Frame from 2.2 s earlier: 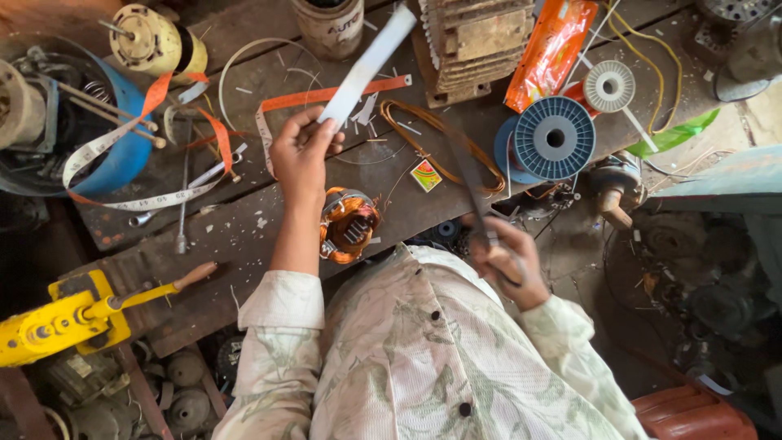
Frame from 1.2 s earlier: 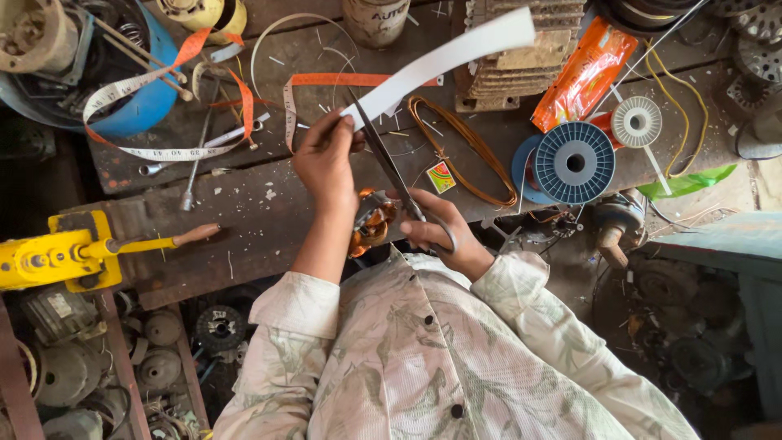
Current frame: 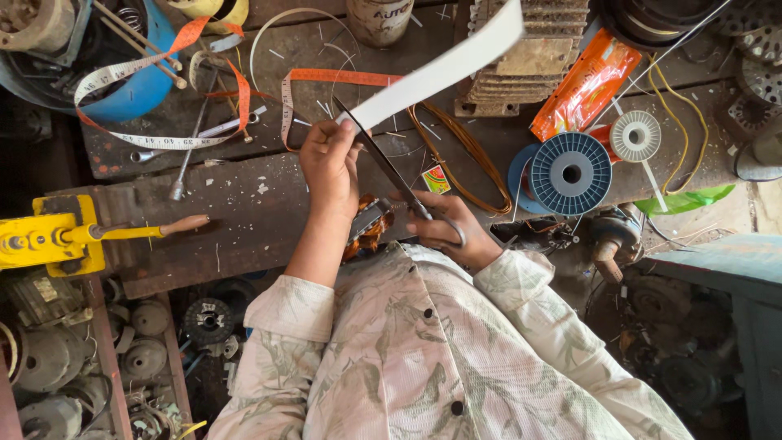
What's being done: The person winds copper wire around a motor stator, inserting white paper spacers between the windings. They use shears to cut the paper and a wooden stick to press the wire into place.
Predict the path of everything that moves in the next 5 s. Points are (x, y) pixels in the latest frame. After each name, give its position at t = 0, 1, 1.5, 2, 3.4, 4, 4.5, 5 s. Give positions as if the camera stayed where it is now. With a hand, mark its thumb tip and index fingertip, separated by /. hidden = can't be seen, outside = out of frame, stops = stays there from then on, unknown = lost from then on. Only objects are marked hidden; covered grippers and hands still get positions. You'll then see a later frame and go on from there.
large metal shears: (397, 181) (404, 172) (400, 170) (400, 169) (573, 171) (567, 167) stops
long white paper strip: (442, 71) (413, 78) (442, 71) (436, 65) (381, 77) stops
small white paper spacer: hidden hidden hidden hidden (363, 120) (388, 123) (400, 122) (354, 162)
left hand: (346, 126)/(342, 129) (360, 123)/(357, 115) (360, 119)/(358, 112) (360, 116)/(361, 112) (363, 117)/(356, 111) (388, 126)/(383, 115) (403, 127)/(393, 129) (282, 124)/(292, 125)
right hand: (413, 230)/(394, 202) (417, 218)/(403, 188) (412, 215)/(399, 182) (413, 217)/(398, 184) (566, 212)/(578, 176) (401, 133)/(397, 115) (410, 121)/(405, 120) (365, 158)/(363, 155)

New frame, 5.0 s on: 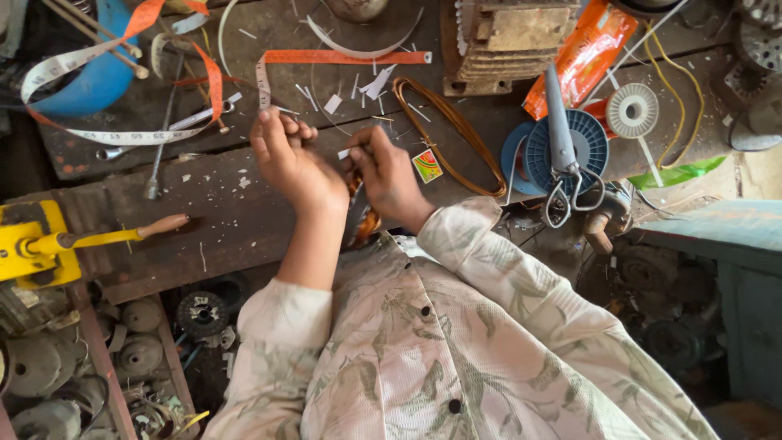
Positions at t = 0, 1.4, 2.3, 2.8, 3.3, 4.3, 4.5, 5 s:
copper-wound motor stator: (360, 210) (365, 204) (369, 205) (369, 204) (372, 203) (377, 226) stops
left hand: (264, 117)/(275, 117) (351, 191)/(362, 200) (366, 194)/(357, 219) (365, 195)/(361, 210) (361, 197)/(360, 209) (338, 225)/(352, 213) (359, 218)/(357, 181) (356, 213)/(355, 190)
right hand: (356, 150)/(353, 146) (385, 210)/(388, 204) (384, 210)/(387, 204) (384, 211)/(384, 201) (398, 206)/(396, 198) (390, 211)/(396, 199) stops

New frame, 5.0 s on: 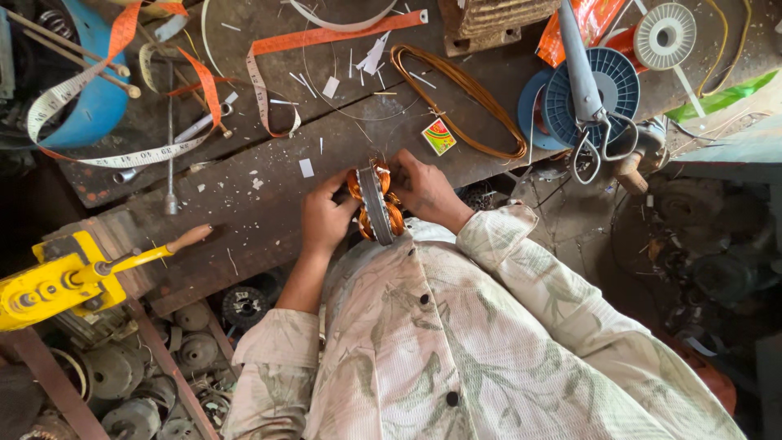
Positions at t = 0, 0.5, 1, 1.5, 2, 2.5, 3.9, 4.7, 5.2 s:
copper-wound motor stator: (375, 203) (383, 193) (385, 190) (375, 188) (370, 181) (374, 179) (375, 183) (374, 188) (364, 188)
left hand: (359, 193)/(354, 169) (359, 177)/(359, 152) (376, 220)/(372, 206) (366, 211)/(371, 191) (379, 217)/(373, 199) (374, 204)/(370, 180) (374, 211)/(373, 174) (371, 222)/(374, 196) (358, 231)/(362, 207)
right hand: (392, 186)/(394, 168) (401, 172)/(399, 150) (415, 193)/(408, 180) (419, 184)/(398, 171) (421, 184)/(399, 170) (413, 175)/(401, 163) (401, 184)/(400, 170) (407, 192)/(404, 175) (400, 191)/(400, 180)

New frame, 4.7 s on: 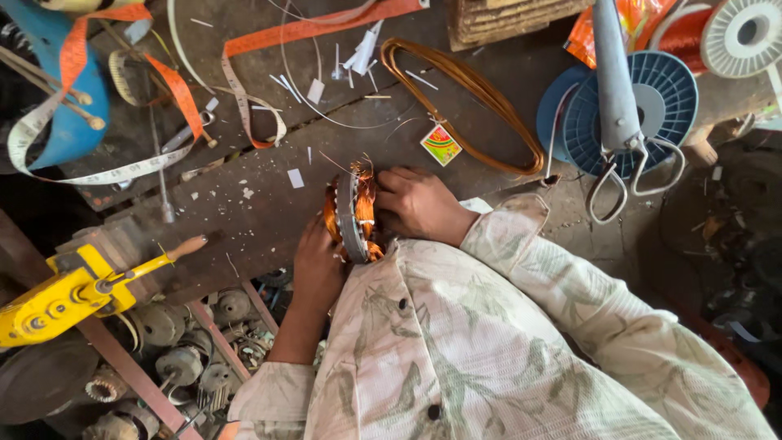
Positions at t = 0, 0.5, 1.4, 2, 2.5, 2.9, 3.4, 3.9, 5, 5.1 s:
copper-wound motor stator: (352, 216) (342, 216) (339, 218) (343, 221) (343, 220) (349, 223) (351, 219) (340, 224) (357, 269) (357, 269)
left hand: (353, 246)/(354, 223) (340, 255)/(342, 234) (344, 250)/(341, 230) (350, 257)/(343, 233) (344, 245)/(339, 221) (343, 257)/(340, 235) (342, 240)/(346, 218) (355, 253)/(346, 225) (399, 214)/(393, 184) (395, 218)/(388, 193)
right hand: (386, 222)/(382, 205) (379, 221)/(378, 209) (393, 220)/(378, 210) (385, 227)/(373, 214) (386, 221)/(379, 215) (404, 221)/(376, 219) (408, 214)/(379, 212) (408, 159)/(392, 154) (414, 206)/(411, 185) (409, 209)/(407, 186)

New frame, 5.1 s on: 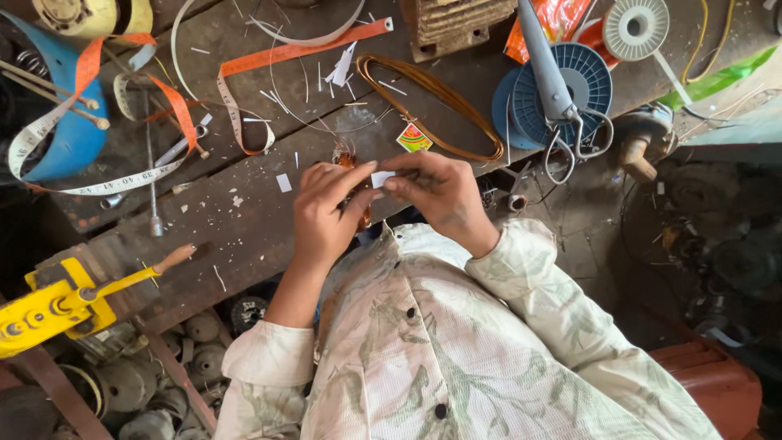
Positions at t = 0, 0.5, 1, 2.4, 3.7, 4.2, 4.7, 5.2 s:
copper-wound motor stator: (354, 183) (354, 183) (335, 200) (340, 200) (348, 176) (327, 188) (327, 193) (331, 201)
small white paper spacer: (382, 178) (378, 197) hidden hidden hidden hidden hidden hidden
left hand: (379, 191)/(371, 162) (376, 200)/(366, 192) (338, 215)/(335, 180) (327, 203)/(326, 173) (342, 196)/(319, 182) (349, 185)/(353, 202) (348, 198)/(348, 179) (365, 191)/(372, 188)
right hand: (391, 183)/(388, 164) (385, 201)/(387, 190) (370, 213)/(364, 204) (378, 215)/(364, 204) (393, 145)/(374, 148) (363, 168)/(383, 176) (382, 174)/(383, 183) (355, 232)/(382, 205)

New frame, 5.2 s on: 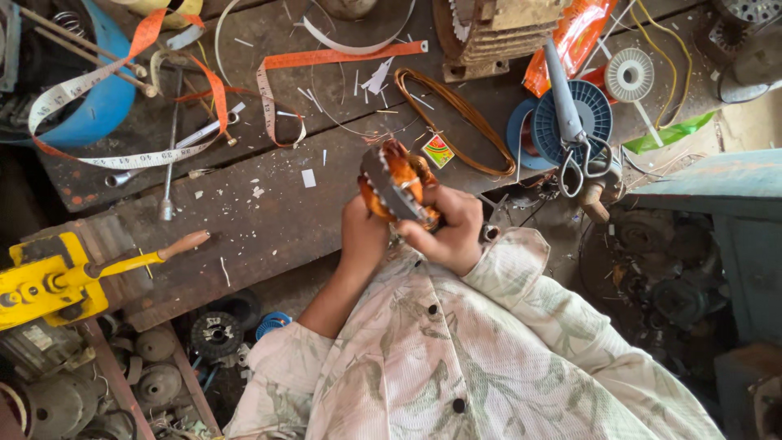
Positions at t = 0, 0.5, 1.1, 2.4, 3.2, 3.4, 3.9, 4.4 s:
copper-wound motor stator: (397, 187) (394, 182) (379, 203) (364, 201) (365, 203) (366, 203) (354, 198) (358, 196)
left hand: (389, 199)/(395, 198) (388, 192)/(395, 183) (337, 195)/(368, 177) (314, 186)/(357, 170) (353, 197)/(347, 178) (353, 193)/(353, 179) (351, 196)/(337, 166) (349, 190)/(337, 163)
right hand: (398, 227)/(420, 206) (379, 231)/(411, 204) (392, 186)/(404, 181) (391, 183)/(399, 162) (369, 259)/(390, 236) (370, 260)/(390, 238) (374, 250)/(373, 229) (402, 223)/(392, 211)

